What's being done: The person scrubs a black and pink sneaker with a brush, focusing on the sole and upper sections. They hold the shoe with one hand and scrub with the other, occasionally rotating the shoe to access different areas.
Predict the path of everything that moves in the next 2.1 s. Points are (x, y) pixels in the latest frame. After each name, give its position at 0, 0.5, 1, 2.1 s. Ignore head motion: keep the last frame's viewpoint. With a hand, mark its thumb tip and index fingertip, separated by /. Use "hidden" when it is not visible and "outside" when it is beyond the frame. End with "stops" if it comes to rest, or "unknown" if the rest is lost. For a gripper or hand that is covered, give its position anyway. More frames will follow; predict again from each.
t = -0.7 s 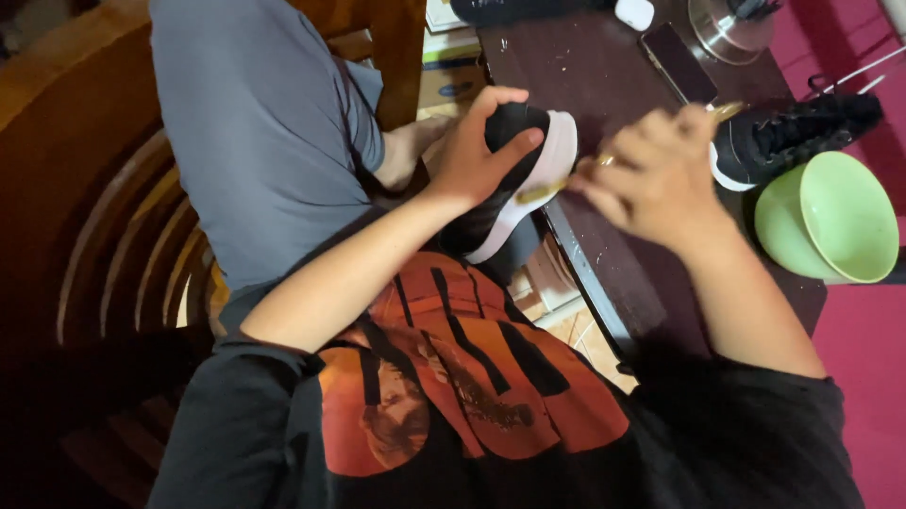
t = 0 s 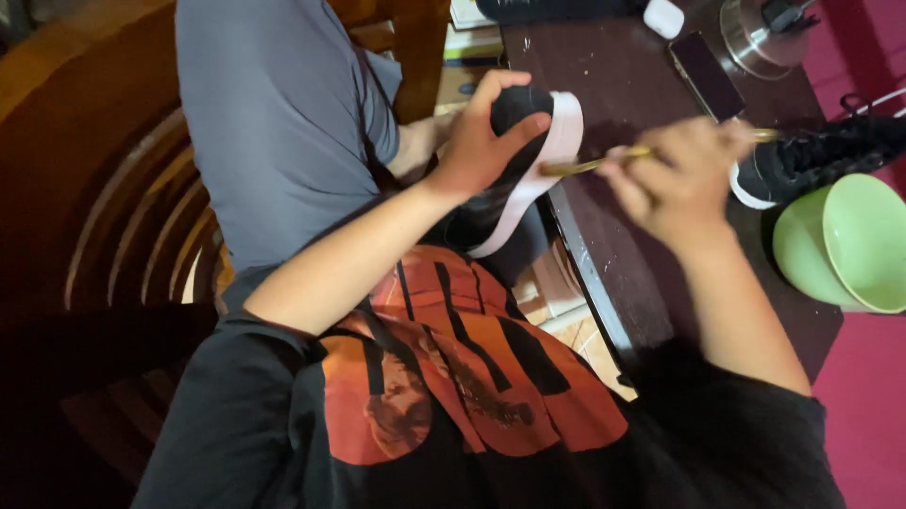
black and pink sneaker: (518, 164) (526, 169) (536, 181) (522, 162)
yellow toothbrush: (651, 150) (799, 160) outside (698, 73)
left hand: (545, 120)/(529, 85) (550, 132)/(533, 91) (552, 163)/(539, 96) (524, 153)/(521, 91)
right hand: (602, 161)/(629, 171) (795, 168)/(830, 182) (876, 241)/(880, 248) (671, 78)/(658, 80)

